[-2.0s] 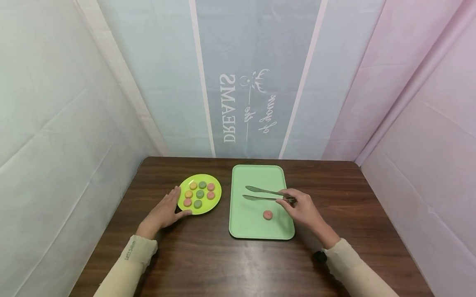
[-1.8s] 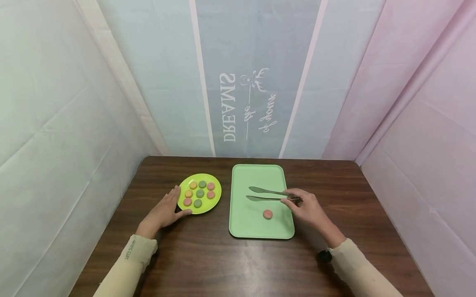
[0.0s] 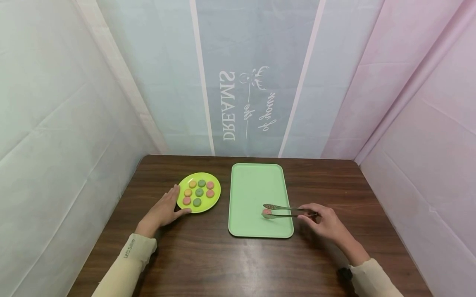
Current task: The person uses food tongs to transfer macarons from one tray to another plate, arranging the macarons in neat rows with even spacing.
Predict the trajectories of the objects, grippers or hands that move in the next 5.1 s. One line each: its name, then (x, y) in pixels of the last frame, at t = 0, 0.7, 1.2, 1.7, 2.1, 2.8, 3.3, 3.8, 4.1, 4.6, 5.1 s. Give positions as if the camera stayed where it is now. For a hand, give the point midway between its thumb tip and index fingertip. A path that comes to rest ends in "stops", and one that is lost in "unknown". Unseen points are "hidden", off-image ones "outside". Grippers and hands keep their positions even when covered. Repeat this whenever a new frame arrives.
metal food tongs: (290, 212) (290, 211) (288, 210) (286, 208) (283, 206) (277, 202) (272, 199) (266, 199) (262, 198) (255, 197) (249, 196)
pink macaron: (267, 213) (267, 212) (265, 211) (263, 208) (260, 205) (255, 200) (250, 198) (245, 197) (240, 197) (234, 197) (227, 196)
right hand: (305, 216) (305, 216) (303, 215) (300, 214) (297, 211) (291, 207) (285, 205) (279, 203) (274, 203) (267, 202) (260, 200)

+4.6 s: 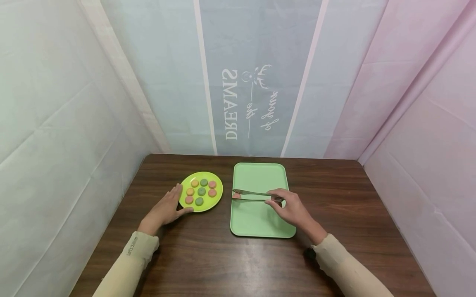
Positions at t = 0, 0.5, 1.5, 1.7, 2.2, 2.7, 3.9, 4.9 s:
metal food tongs: (257, 196) (251, 195) (239, 193) (238, 193) (232, 193) (229, 194) (225, 194) (225, 195)
pink macaron: (237, 196) (230, 194) (219, 194) (217, 194) (212, 195) (211, 197) stops
right hand: (269, 201) (262, 199) (250, 196) (248, 196) (242, 196) (238, 196) (234, 195) (233, 196)

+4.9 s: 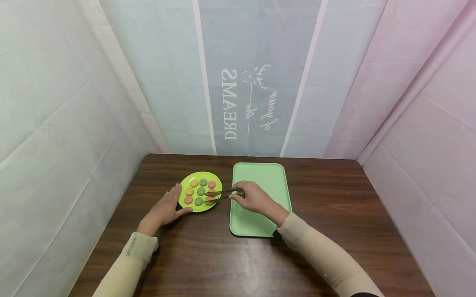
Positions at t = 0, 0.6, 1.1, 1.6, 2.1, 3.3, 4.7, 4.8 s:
metal food tongs: (225, 195) (224, 194) (224, 194) (224, 194) (227, 191) (250, 188) (284, 183) (287, 183)
right hand: (233, 196) (232, 195) (232, 195) (232, 195) (236, 193) (260, 192) (295, 190) (298, 190)

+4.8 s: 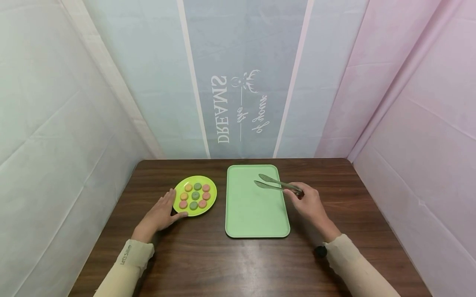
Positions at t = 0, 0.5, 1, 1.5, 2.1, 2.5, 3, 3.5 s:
metal food tongs: (280, 185) (289, 186) (299, 187) (308, 189) (311, 190) (310, 191) (308, 193) hidden
right hand: (291, 190) (300, 191) (311, 192) (320, 194) (324, 196) (324, 198) (321, 204) unknown

